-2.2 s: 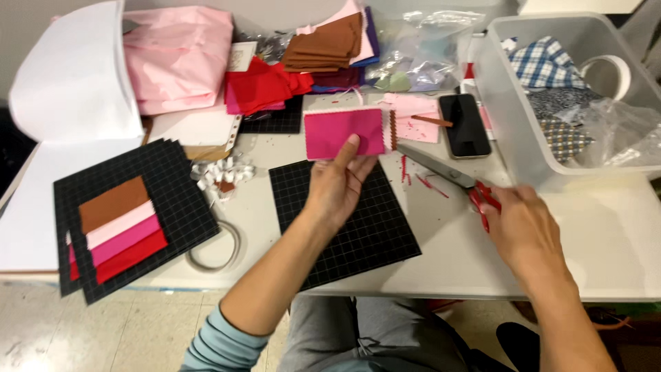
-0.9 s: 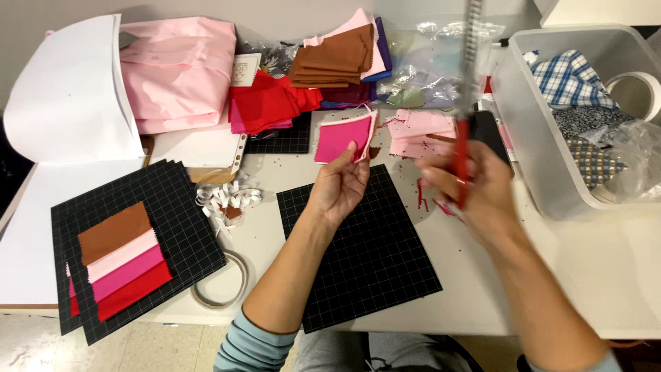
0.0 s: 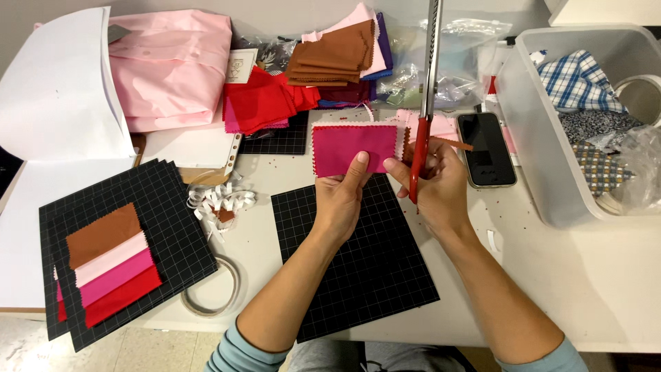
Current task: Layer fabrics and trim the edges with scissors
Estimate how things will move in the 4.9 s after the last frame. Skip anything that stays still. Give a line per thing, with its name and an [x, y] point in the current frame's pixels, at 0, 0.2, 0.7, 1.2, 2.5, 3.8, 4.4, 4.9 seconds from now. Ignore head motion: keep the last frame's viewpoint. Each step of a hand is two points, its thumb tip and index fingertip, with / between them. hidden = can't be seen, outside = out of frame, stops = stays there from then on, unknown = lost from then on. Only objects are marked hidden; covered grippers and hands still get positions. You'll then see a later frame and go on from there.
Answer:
red-handled pinking shears: [427, 109] [432, 109] [404, 122] [341, 172] [330, 176] [331, 175] [333, 176] [335, 185]
magenta fabric swatch layered on red: [354, 150] [357, 152] [294, 132] [242, 125] [279, 130] [282, 130] [282, 129] [293, 142]
light pink fabric swatch layered on brown: [400, 141] [403, 142] [328, 110] [255, 92] [246, 107] [249, 108] [252, 108] [300, 128]
left hand: [366, 152]/[362, 137] [374, 157]/[365, 140] [313, 126]/[304, 119] [243, 119]/[233, 108] [276, 130]/[261, 113] [282, 131]/[265, 115] [284, 131]/[270, 117] [296, 160]/[240, 138]
right hand: [384, 161]/[412, 149] [389, 160]/[414, 148] [374, 175]/[386, 169] [360, 236]/[338, 201] [358, 250]/[329, 210] [357, 245]/[332, 213] [357, 242]/[337, 221] [362, 235]/[346, 229]

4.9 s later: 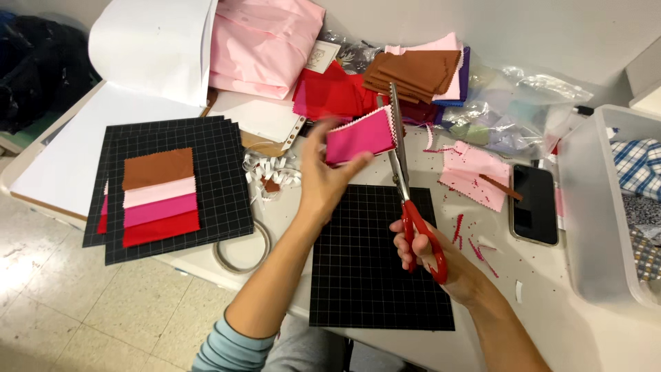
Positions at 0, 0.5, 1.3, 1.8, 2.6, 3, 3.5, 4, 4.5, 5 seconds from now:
red-handled pinking shears: [403, 186] [398, 191] [401, 189] [396, 194] [423, 176] [431, 173] stops
magenta fabric swatch layered on red: [359, 137] [370, 149] [335, 147] [354, 241] stops
light pink fabric swatch layered on brown: [388, 124] [380, 131] [370, 155] [365, 159] [384, 118] [402, 123] [401, 117] [398, 110] [399, 106] [394, 108]
left hand: [375, 152]/[326, 116] [384, 159]/[376, 143] [324, 151]/[329, 136] [342, 181]/[321, 172] [380, 122]/[371, 114] [392, 116]/[351, 121] [417, 130]/[416, 112] [422, 126]/[416, 104] [421, 127]/[419, 105] [415, 131]/[408, 108]
right hand: [423, 239]/[393, 231] [414, 238]/[389, 235] [424, 227]/[392, 236] [423, 233]/[388, 239] [432, 224]/[401, 222] [442, 211]/[406, 216] [437, 208]/[409, 214] [424, 218]/[409, 211] [419, 219]/[408, 210] [410, 219]/[409, 209]

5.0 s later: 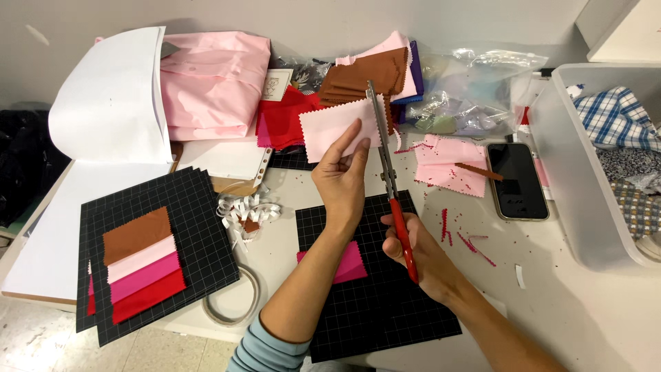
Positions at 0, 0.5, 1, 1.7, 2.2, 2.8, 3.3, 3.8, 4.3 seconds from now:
red-handled pinking shears: [389, 182] [389, 180] [390, 182] [380, 190] [374, 192] [382, 186] stops
light pink fabric swatch layered on brown: [340, 128] [339, 128] [337, 129] [313, 122] [313, 124] [329, 125] stops
left hand: [367, 145]/[354, 125] [365, 144]/[352, 124] [366, 141]/[349, 120] [337, 133]/[314, 115] [344, 134]/[321, 113] [363, 144]/[336, 120] [361, 142]/[334, 116] [363, 143]/[336, 118] [364, 145]/[338, 120]
right hand: [378, 237]/[383, 221] [379, 238]/[382, 220] [393, 255]/[382, 222] [387, 258]/[375, 225] [389, 261]/[368, 227] [399, 260]/[376, 217] [399, 254]/[375, 222] [400, 259]/[375, 219] [401, 259]/[377, 216]

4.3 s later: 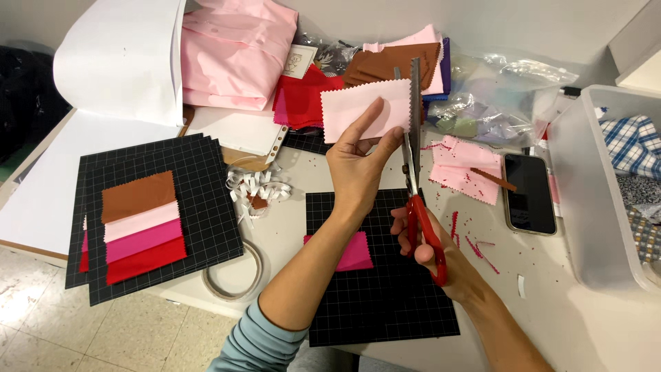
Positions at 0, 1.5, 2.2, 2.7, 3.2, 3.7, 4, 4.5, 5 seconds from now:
red-handled pinking shears: [412, 177] [410, 177] [407, 178] [403, 179] stops
light pink fabric swatch layered on brown: [366, 111] [362, 111] [359, 112] [355, 114] [352, 115] stops
left hand: [399, 133]/[375, 104] [396, 132]/[373, 102] [392, 133]/[368, 106] [378, 129]/[357, 101] [374, 128]/[353, 102] stops
right hand: [425, 254]/[396, 208] [420, 247]/[396, 221] [413, 242]/[396, 226] [400, 241]/[394, 231] [405, 244]/[391, 233] [397, 243]/[389, 234] [394, 239]/[389, 236] [387, 241]/[389, 238] [384, 239]/[392, 240]

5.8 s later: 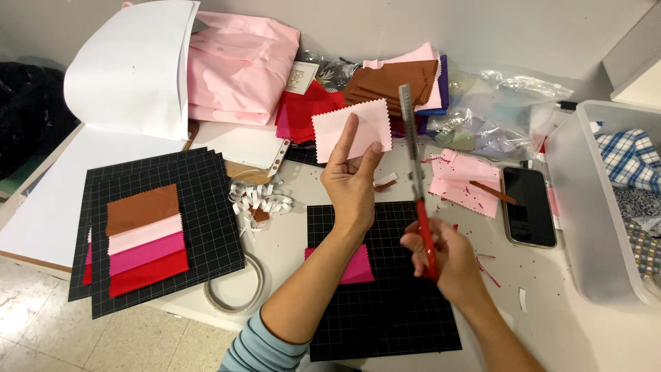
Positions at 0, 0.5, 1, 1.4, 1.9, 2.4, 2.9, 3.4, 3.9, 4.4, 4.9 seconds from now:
red-handled pinking shears: [418, 186] [451, 170] [539, 277] [557, 257] [549, 210] [567, 212] [563, 211] [521, 264] [507, 257] [479, 278] [478, 282]
light pink fabric swatch layered on brown: [352, 130] [365, 131] [413, 146] [432, 213] [447, 248] [460, 254] [454, 253] [430, 189] [426, 179] [436, 173] [440, 170]
left hand: [375, 147]/[350, 121] [390, 159]/[365, 122] [437, 180]/[413, 127] [458, 257]/[434, 191] [455, 283]/[446, 235] [437, 269]/[437, 234] [477, 276]/[465, 232] [471, 230]/[430, 170] [471, 224]/[427, 160] [488, 221]/[436, 144] [495, 220]/[440, 140]
right hand: [403, 237]/[405, 235] [440, 214]/[443, 217] [519, 321]/[549, 327] [527, 314]/[528, 296] [473, 271]/[493, 265] [484, 274]/[505, 269] [485, 273]/[506, 267] outside/[463, 283] outside/[453, 276] outside/[432, 295] outside/[430, 301]

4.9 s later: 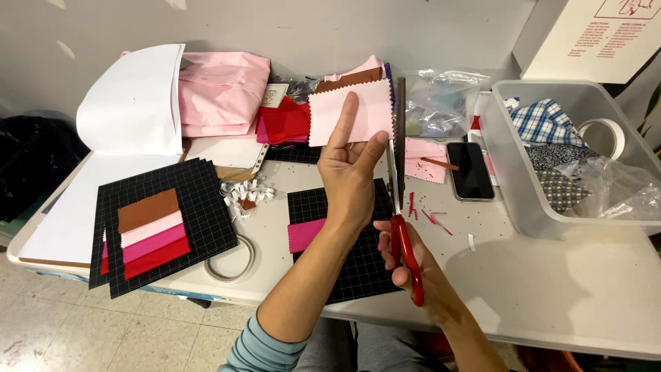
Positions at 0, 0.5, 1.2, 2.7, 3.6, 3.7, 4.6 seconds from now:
right hand: [405, 274]/[375, 225] [410, 269]/[379, 224] [409, 263]/[375, 227] [413, 232]/[381, 236] [412, 235]/[379, 238] [411, 235]/[379, 238] [383, 251]/[382, 241]

